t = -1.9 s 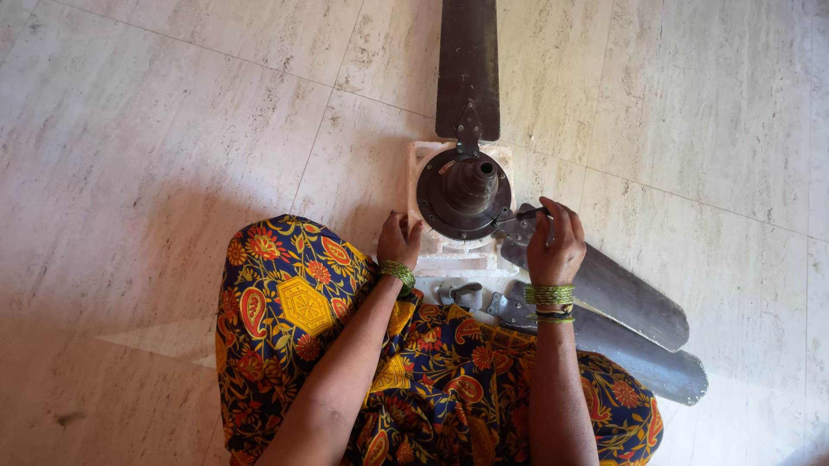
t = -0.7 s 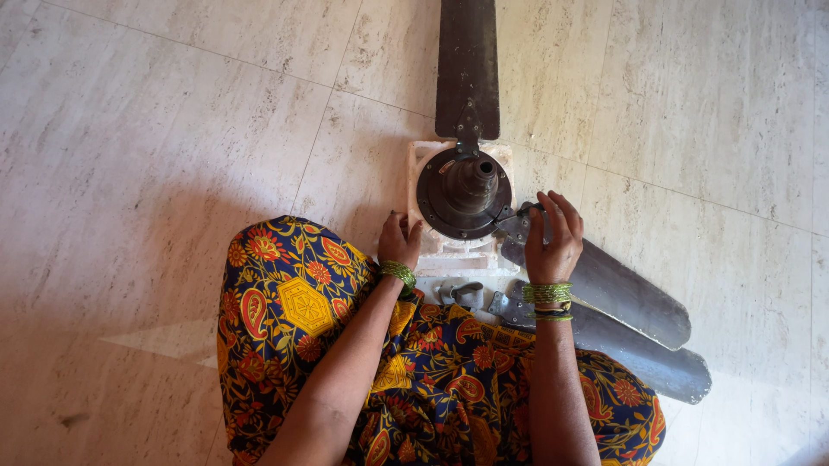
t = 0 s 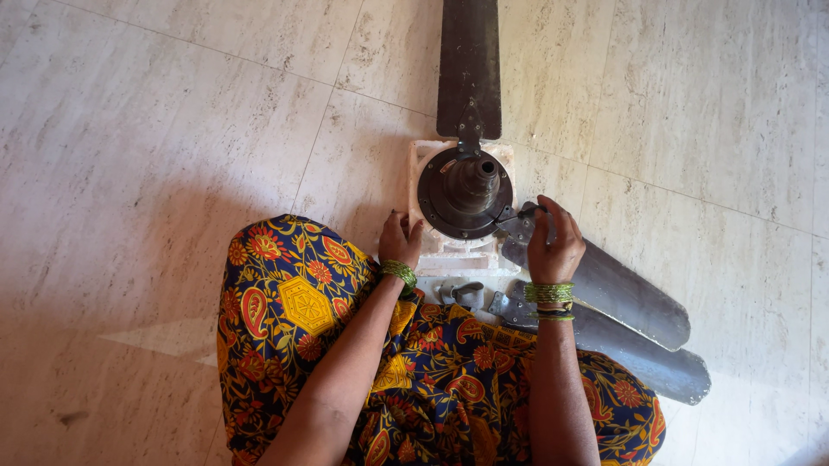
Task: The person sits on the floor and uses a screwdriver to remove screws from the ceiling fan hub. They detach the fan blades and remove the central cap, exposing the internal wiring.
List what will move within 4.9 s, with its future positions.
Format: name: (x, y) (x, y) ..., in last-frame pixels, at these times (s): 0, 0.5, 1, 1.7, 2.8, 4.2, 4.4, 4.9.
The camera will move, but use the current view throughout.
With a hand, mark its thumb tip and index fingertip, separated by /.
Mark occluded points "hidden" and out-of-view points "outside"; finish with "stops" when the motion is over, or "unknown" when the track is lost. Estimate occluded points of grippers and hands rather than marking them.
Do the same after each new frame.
black-handled screwdriver: (523, 214) (527, 214) (525, 214) (547, 213) hidden hidden hidden hidden
dark brown fan blade: (605, 285) (605, 285) (605, 285) (605, 285) (605, 285) (631, 289) (641, 292) (644, 299)
left hand: (422, 222)/(407, 218) (421, 221)/(407, 218) (422, 221)/(408, 218) (422, 222)/(407, 218) (422, 222)/(407, 217) (494, 229)/(493, 219) (500, 228)/(499, 222) (491, 238)/(481, 237)
right hand: (543, 212)/(543, 197) (550, 214)/(549, 197) (550, 214)/(542, 195) (578, 216)/(568, 204) (498, 223)/(504, 219) (556, 219)/(577, 238) (558, 218)/(581, 237) (580, 230)/(597, 248)

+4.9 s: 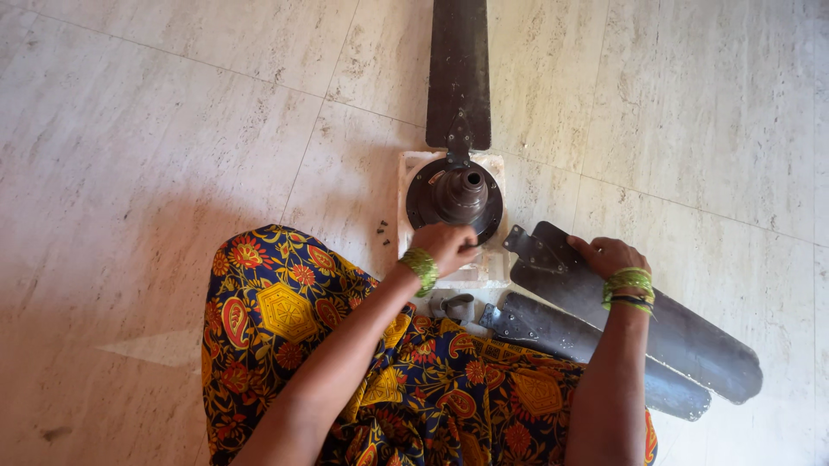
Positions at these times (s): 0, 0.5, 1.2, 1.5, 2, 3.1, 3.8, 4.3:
dark ceiling fan motor: (455, 202) (455, 202) (455, 202) (458, 205) (472, 210) (472, 210) (475, 219) (473, 218)
dark brown fan blade: (635, 312) (614, 345) stops
dark brown fan blade: (459, 67) (459, 67) (459, 67) (460, 70) (509, 79) (509, 86) (563, 104) (574, 118)
left hand: (479, 249)/(469, 248) (385, 231)/(381, 226) (414, 257)/(397, 247) (414, 271)/(396, 234) (414, 263)/(410, 230) (409, 250)/(395, 254) (403, 258)/(389, 233) (376, 238)/(371, 212)
right hand: (571, 241)/(590, 258) (559, 299)/(579, 299) (506, 259)/(511, 255) (502, 261)/(513, 267) (504, 273)/(515, 281) (503, 273)/(513, 279) (479, 292)/(483, 310) (468, 290)/(474, 311)

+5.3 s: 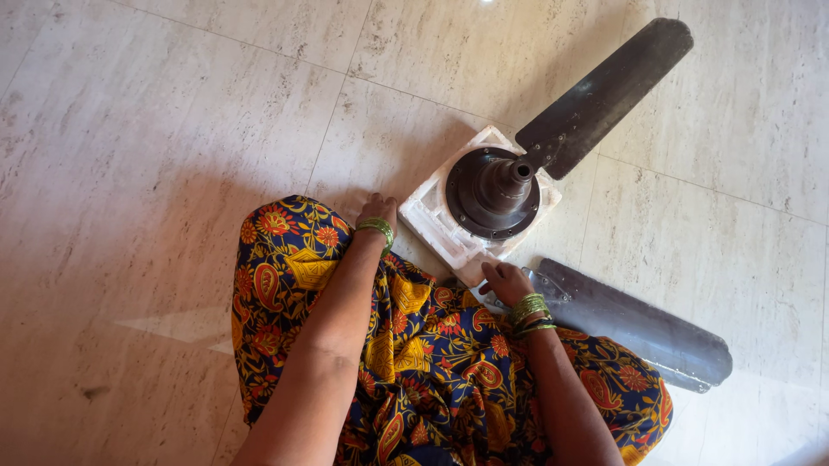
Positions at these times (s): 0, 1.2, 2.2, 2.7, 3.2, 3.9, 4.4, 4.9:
black-handled screwdriver: (486, 287) (575, 256) (567, 240) (562, 232) (579, 237) (563, 200) stops
white foam packing block: (479, 207) (467, 188) (471, 184) stops
dark brown fan blade: (604, 98) (642, 160) (643, 272) stops
left hand: (388, 223)/(390, 206) (388, 218)/(386, 206) (396, 230)/(391, 214) (412, 240)/(409, 231) (417, 199)/(408, 181) (446, 205)/(442, 172) stops
right hand: (485, 266)/(488, 282) (504, 232)/(526, 217) (496, 248)/(509, 245) (561, 244)/(565, 224) (613, 216)/(604, 217) (568, 202)/(581, 188) (567, 202)/(579, 189) (567, 197)/(579, 180)

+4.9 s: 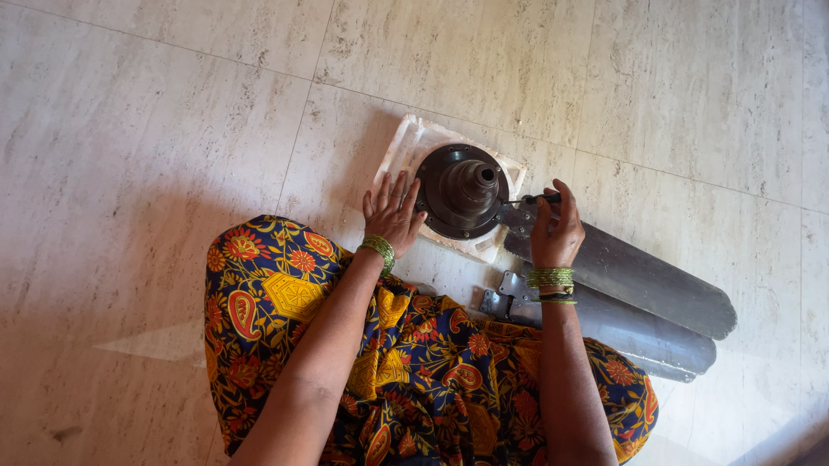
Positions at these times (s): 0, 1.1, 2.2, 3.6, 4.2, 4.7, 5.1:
black-handled screwdriver: (536, 199) (533, 199) (531, 202) (522, 241) (545, 199) (542, 197) (538, 194)
right hand: (543, 200)/(554, 183) (555, 199)/(555, 183) (555, 200)/(544, 191) (514, 255)/(519, 245) (537, 196)/(545, 193) (530, 193)/(540, 193) (532, 190)/(556, 180)

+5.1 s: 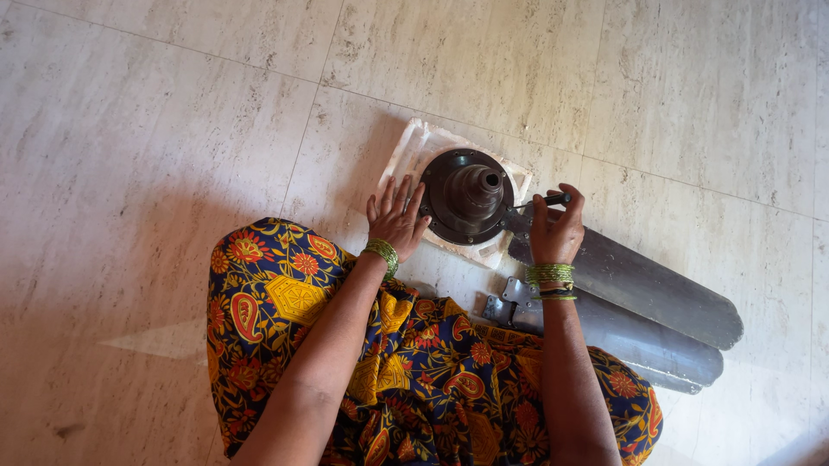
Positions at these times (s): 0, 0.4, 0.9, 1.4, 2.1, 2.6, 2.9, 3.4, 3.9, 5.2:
right hand: (538, 197)/(562, 187) (548, 195)/(562, 183) (554, 197)/(559, 182) (560, 195)/(559, 185) (556, 203)/(557, 194) (551, 201)/(559, 194) (554, 201)/(554, 191) (558, 203)/(562, 197) (558, 203)/(562, 193) (543, 203)/(554, 193)

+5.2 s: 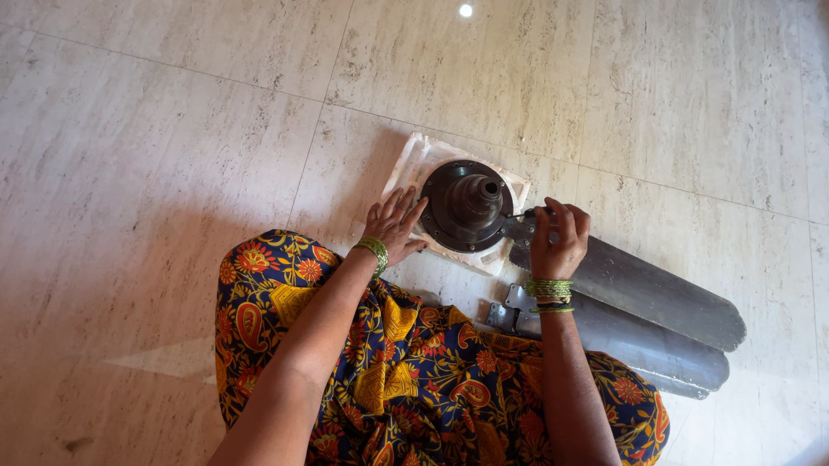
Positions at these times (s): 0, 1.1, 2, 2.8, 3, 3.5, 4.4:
right hand: (541, 209)/(550, 199) (549, 209)/(552, 199) (562, 207)/(570, 200) (553, 207)/(559, 197) stops

